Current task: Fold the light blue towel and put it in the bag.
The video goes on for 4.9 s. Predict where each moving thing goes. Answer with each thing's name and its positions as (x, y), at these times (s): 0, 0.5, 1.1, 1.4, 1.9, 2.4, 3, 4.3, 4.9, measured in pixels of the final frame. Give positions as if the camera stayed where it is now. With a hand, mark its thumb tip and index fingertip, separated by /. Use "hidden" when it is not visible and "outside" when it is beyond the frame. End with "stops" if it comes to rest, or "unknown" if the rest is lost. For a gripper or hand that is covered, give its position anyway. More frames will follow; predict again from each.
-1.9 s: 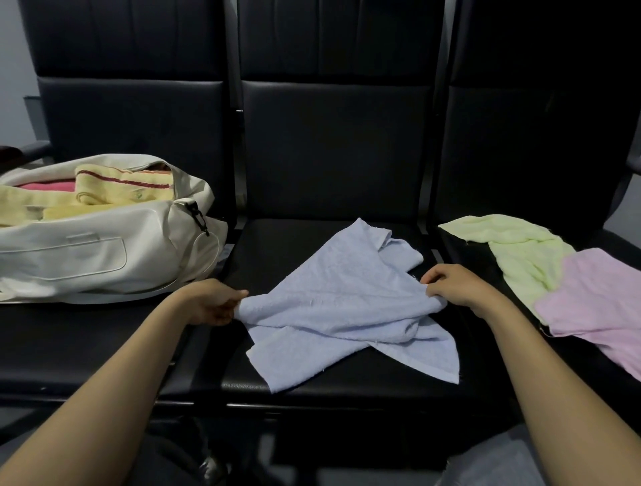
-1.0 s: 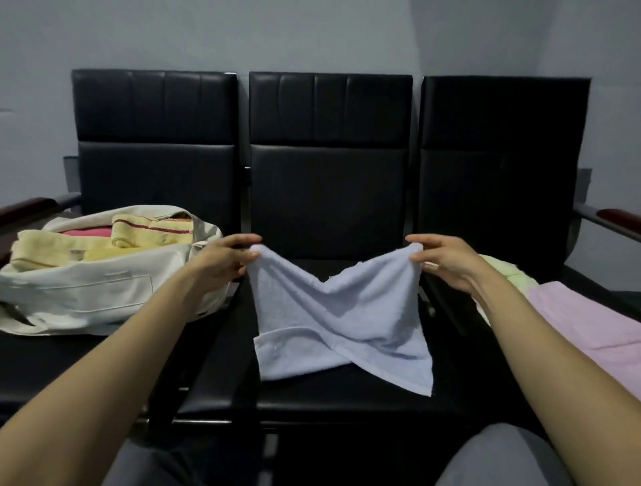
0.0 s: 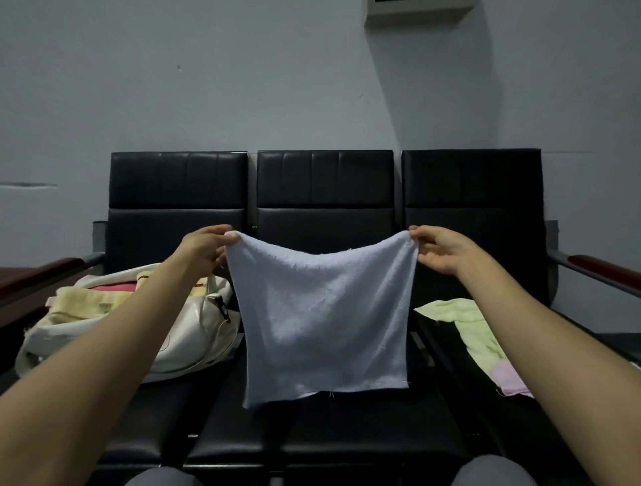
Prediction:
light blue towel: (324, 321) (322, 346) (319, 307) (322, 293) (320, 319) (323, 308) (335, 299) (328, 360) (329, 375)
left hand: (241, 236)/(237, 229) (241, 268)/(248, 254) (233, 230)/(234, 224) (232, 208)/(231, 211) (238, 224)/(237, 226) (227, 219)/(229, 213) (234, 219)/(235, 208) (266, 325)/(261, 333) (263, 381)/(252, 393)
right hand: (406, 234)/(405, 230) (418, 304)/(401, 295) (406, 227)/(405, 214) (412, 213)/(413, 200) (407, 224)/(409, 219) (414, 227)/(413, 219) (423, 192)/(426, 192) (398, 315)/(397, 317) (406, 389)/(409, 389)

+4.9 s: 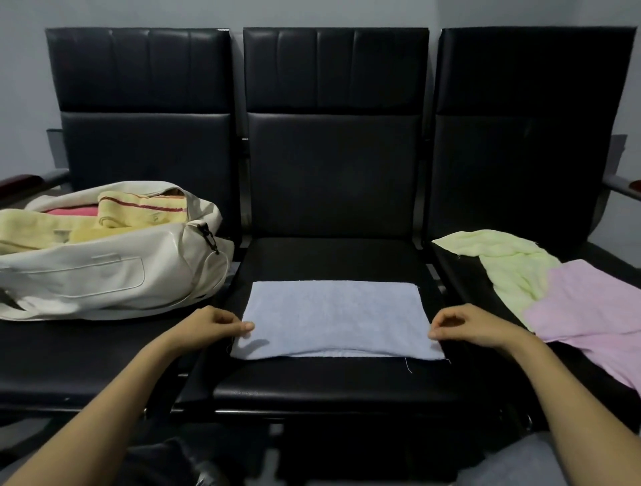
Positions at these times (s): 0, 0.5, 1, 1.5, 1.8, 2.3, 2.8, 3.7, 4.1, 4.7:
light blue towel: (337, 319) (332, 318) (321, 310) (367, 317) (366, 316) (371, 317) (366, 305) (330, 287) (313, 291) (224, 216)
left hand: (257, 326)/(246, 337) (267, 314)/(248, 316) (295, 283)/(298, 262) (374, 306)/(375, 279) (349, 303)/(347, 293) (338, 310)/(328, 317) (338, 298)/(330, 297) (296, 294)/(295, 275) (285, 278)/(285, 286) (209, 235)/(201, 210)
right hand: (426, 337)/(429, 336) (360, 329)/(350, 305) (332, 332)/(326, 312) (386, 281)/(377, 294) (381, 308)/(381, 286) (404, 314)/(410, 294) (383, 297)/(386, 299) (365, 291)/(363, 275) (339, 278)/(338, 282) (266, 232)/(271, 207)

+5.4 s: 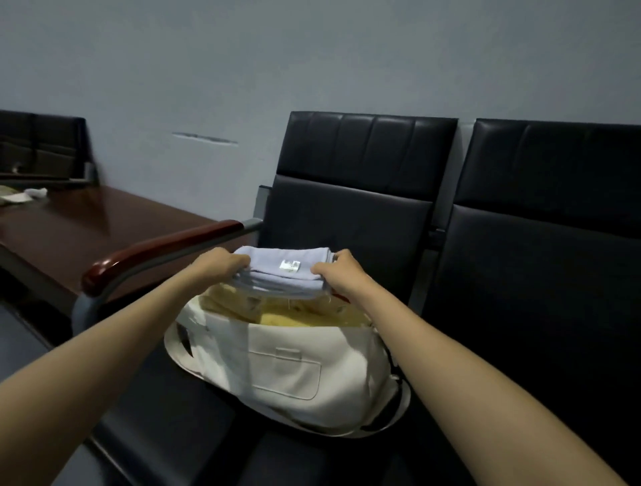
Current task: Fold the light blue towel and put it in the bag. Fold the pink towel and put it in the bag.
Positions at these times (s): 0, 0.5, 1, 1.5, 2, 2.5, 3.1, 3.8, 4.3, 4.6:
light blue towel: (284, 269) (264, 282) (272, 262) (270, 267) stops
left hand: (248, 260)/(241, 275) (238, 281)/(223, 288) (238, 257)/(238, 260) (243, 264)/(223, 254) (525, 408)/(517, 389) outside outside outside outside outside
right hand: (315, 267)/(331, 256) (287, 279)/(290, 269) (306, 260)/(302, 255) (315, 261)/(323, 248) (635, 443)/(623, 428) outside outside outside unknown

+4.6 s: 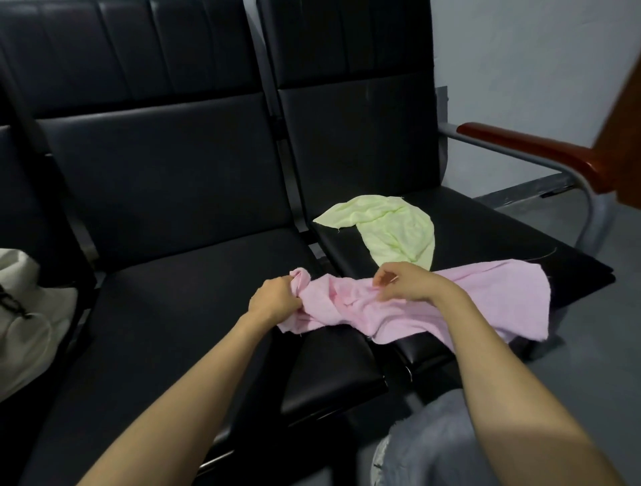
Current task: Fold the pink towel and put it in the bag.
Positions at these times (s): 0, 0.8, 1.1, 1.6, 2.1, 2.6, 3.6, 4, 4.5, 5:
pink towel: (411, 309) (201, 331) (171, 339) (139, 333) (146, 315) (144, 314) (162, 347) (177, 347) (173, 355) (171, 354)
left hand: (297, 300)/(297, 293) (157, 341)/(120, 329) (126, 343)/(114, 351) (97, 336)/(69, 331) (153, 338)/(160, 358) (132, 324)/(145, 327) (135, 372)/(141, 347) (148, 384)/(148, 367) (169, 406)/(163, 338) (178, 394)/(149, 365)
right hand: (381, 301)/(377, 289) (246, 312)/(224, 288) (212, 351)/(212, 303) (231, 267)/(238, 236) (184, 360)/(192, 336) (175, 332)/(175, 334) (218, 339)/(219, 339) (257, 315)/(253, 295) (251, 376)/(235, 327) (251, 375)/(251, 356)

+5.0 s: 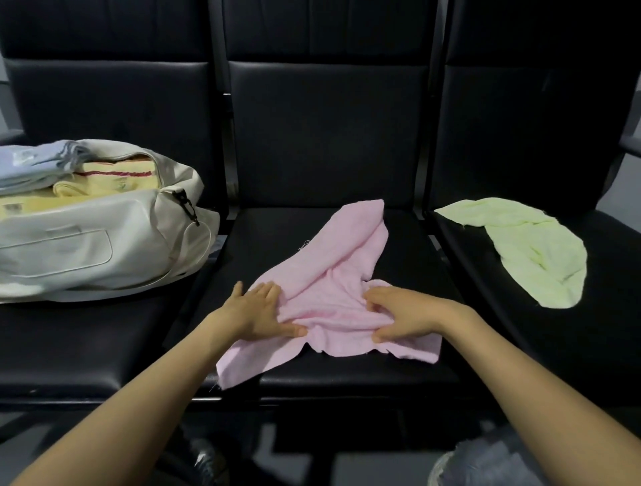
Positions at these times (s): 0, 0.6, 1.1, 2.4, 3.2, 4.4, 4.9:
pink towel: (330, 291) (329, 287) (320, 291) (329, 300) (328, 299) (332, 298) (342, 238)
left hand: (311, 329)/(275, 296) (301, 320)/(300, 273) (298, 318)/(297, 271) (266, 262)/(256, 267) (250, 278)/(230, 277) (246, 243)/(246, 246) (187, 63)/(190, 66)
right hand: (372, 337)/(372, 319) (375, 323)/(366, 313) (356, 315)/(349, 273) (374, 250)/(364, 259) (383, 271)/(386, 268) (434, 265)/(423, 259) (529, 91)/(536, 63)

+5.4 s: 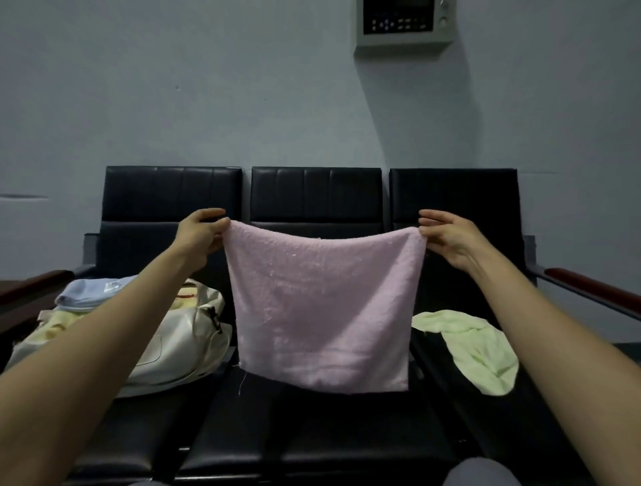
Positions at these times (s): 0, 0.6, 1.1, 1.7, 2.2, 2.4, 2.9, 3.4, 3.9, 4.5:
pink towel: (324, 309) (322, 319) (330, 315) (333, 319) (331, 301) (331, 299) (324, 374) (322, 382) (323, 387) (320, 395)
left hand: (229, 222)/(225, 213) (236, 235)/(237, 227) (243, 246)/(237, 227) (254, 251)/(251, 237) (236, 223)/(232, 224) (233, 219)/(234, 215) (259, 286)/(253, 291) (256, 348)/(251, 353) (246, 422)/(241, 416) (269, 391)/(251, 392)
right hand: (417, 233)/(415, 215) (415, 245)/(411, 231) (403, 248)/(404, 231) (423, 243)/(419, 234) (437, 226)/(428, 221) (436, 219)/(438, 216) (390, 286)/(391, 290) (390, 347)/(390, 350) (407, 403)/(409, 406) (345, 394)/(341, 369)

